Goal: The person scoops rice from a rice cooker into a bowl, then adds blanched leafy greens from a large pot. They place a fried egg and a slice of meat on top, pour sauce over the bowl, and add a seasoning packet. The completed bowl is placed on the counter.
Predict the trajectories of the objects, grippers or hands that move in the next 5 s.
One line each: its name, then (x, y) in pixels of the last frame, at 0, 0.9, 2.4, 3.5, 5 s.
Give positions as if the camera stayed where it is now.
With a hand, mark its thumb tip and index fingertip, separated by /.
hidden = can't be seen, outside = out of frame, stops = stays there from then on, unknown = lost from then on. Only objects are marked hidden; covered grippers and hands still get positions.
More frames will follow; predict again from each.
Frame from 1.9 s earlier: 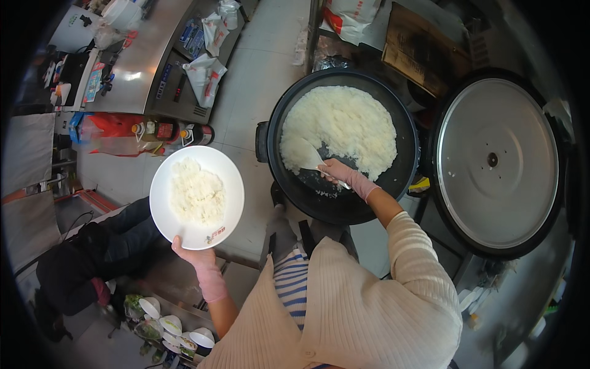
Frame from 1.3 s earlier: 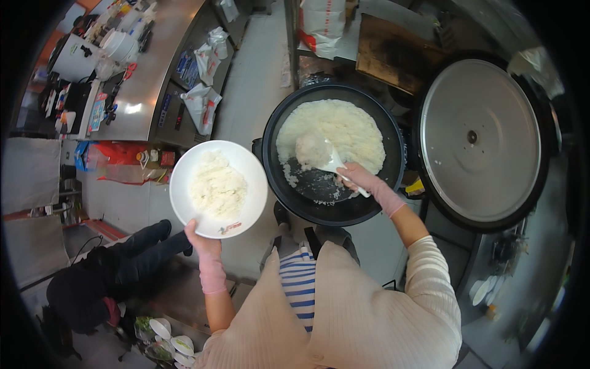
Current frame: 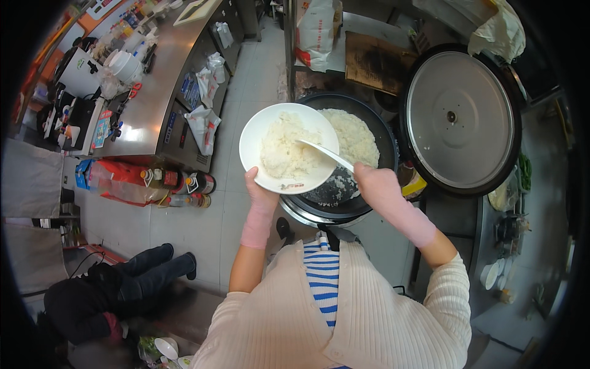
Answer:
round white bowl of rice: (289, 149) (289, 155) (223, 199) (260, 174) (317, 163)
white plastic rice paddle: (326, 153) (309, 144) (336, 186) (348, 145) (359, 158)
left hand: (254, 166)/(267, 147) (253, 174)/(266, 155) (201, 230)/(205, 214) (230, 199)/(237, 183) (276, 181)/(289, 157)
right hand: (360, 176)/(363, 176) (340, 165)/(345, 163) (344, 191)/(349, 197) (359, 156)/(359, 166) (392, 182)/(388, 168)

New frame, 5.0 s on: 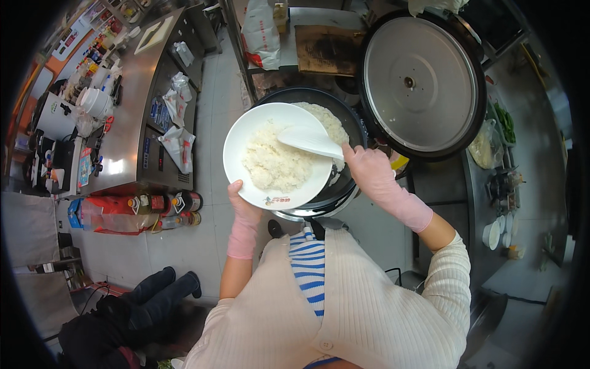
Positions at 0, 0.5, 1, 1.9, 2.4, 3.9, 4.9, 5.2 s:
round white bowl of rice: (277, 156) (277, 153) (254, 166) (230, 317) (226, 344) hidden hidden hidden
white plastic rice paddle: (318, 143) (327, 143) (496, 35) (207, 186) (284, 130) (302, 133) (302, 133) (245, 127)
hinged rice cooker lid: (419, 85) (419, 85) (417, 85) (302, 141) stops
left hand: (239, 181)/(252, 156) (239, 178)/(252, 156) (221, 201)/(228, 175) (250, 350)/(235, 335) (253, 367)/(237, 354) (270, 239)/(277, 231) (317, 228)/(317, 220) (237, 261)/(238, 253)
right hand: (357, 160)/(349, 146) (371, 156)/(351, 130) (490, 50)/(485, 44) (227, 167)/(225, 163) (308, 139)/(301, 125) (406, 219)/(414, 203) (348, 139)/(339, 125) (280, 156)/(276, 142)

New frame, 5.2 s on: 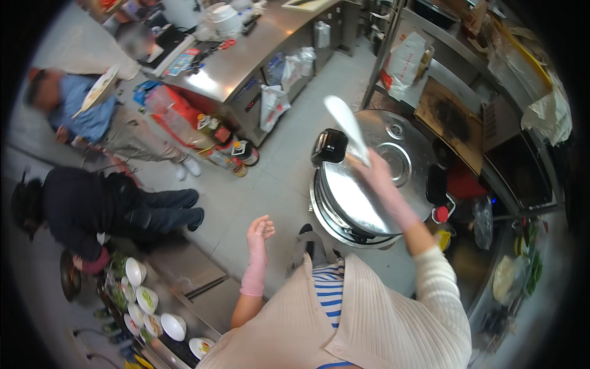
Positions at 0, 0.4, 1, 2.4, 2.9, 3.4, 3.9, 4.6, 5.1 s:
white plastic rice paddle: (348, 126) (319, 118) (545, 119) (365, 170) (345, 170) (351, 171) (406, 146) (414, 157) (378, 182)
hinged rice cooker lid: (380, 171) (385, 169) (486, 179) (496, 187) stops
left hand: (264, 223)/(269, 218) (259, 206)/(265, 201) (321, 195)/(327, 191) (294, 231)/(298, 226) (298, 228)/(301, 223) (295, 225)/(298, 221) (300, 214)/(305, 209) (292, 215)/(297, 211) (293, 219)/(298, 215)
right hand: (361, 167)/(365, 155) (328, 145)/(337, 134) (546, 152)/(541, 151) (361, 185)/(361, 190) (343, 179)/(342, 184) (355, 176)/(351, 182) (411, 165)/(407, 171) (415, 180)/(415, 185) (382, 200)/(383, 203)

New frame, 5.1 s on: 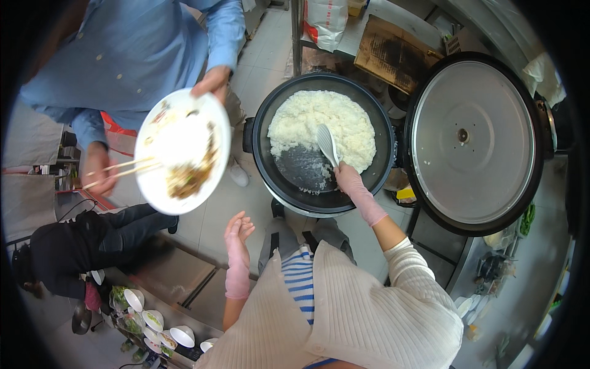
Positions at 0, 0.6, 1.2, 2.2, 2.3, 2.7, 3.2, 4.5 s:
white plastic rice paddle: (329, 148) (510, 265) (524, 262) (339, 135) (334, 133) (319, 116) (319, 116) hidden
hinged rice cooker lid: (472, 141) (472, 141) (466, 142) (328, 140) (343, 143) (343, 143) (343, 143) hidden
bunch of leafy greens: hidden (515, 175) (515, 175) (515, 175) (515, 175) (515, 175) (515, 175) (508, 161)
left hand: (237, 221)/(243, 213) (507, 205)/(520, 198) (533, 144)/(534, 136) (250, 128)/(241, 116) (248, 125)/(241, 113) (413, 178)/(422, 161) (488, 250)/(492, 249) (504, 174)/(504, 173)
right hand: (336, 168)/(339, 170) (474, 259)/(477, 250) (496, 256)/(499, 248) (359, 163)/(363, 150) (356, 164)/(363, 150) (395, 253)/(408, 246) (400, 321)/(406, 320) (446, 281)/(445, 280)

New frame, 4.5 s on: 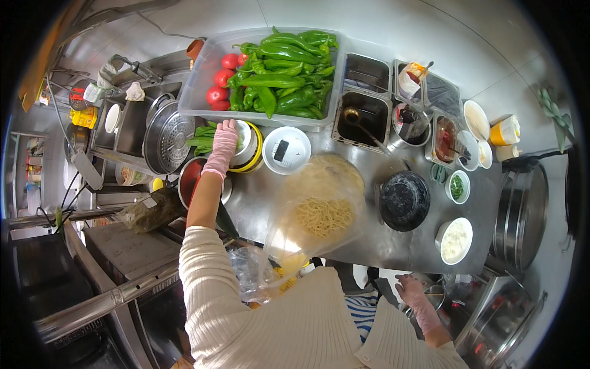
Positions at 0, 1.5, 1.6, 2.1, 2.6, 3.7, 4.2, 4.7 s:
bunch of leafy greens: (207, 139) (514, 282) (519, 283) (544, 282) (532, 324) hidden hidden hidden
large steel stockpot lid: (518, 329) (518, 329) (518, 329) (516, 331) hidden (508, 335) stops
left hand: (233, 133)/(232, 129) (519, 271)/(528, 263) (524, 272)/(531, 265) (549, 275)/(551, 269) unknown
right hand: (396, 286)/(397, 277) (504, 354)/(505, 353) (515, 350)/(518, 348) (519, 339)/(523, 336) unknown

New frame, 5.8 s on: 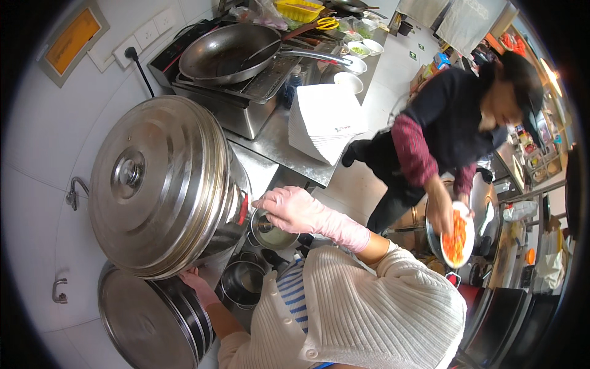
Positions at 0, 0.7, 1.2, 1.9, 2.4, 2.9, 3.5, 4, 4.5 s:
right hand: (271, 217)/(258, 204) (279, 209)/(272, 198) (271, 206)/(266, 197) (266, 206)/(261, 197) (264, 207)/(258, 198) (265, 209)/(260, 200) (472, 150)/(465, 110) (495, 177)/(512, 155) (317, 146)/(278, 117)

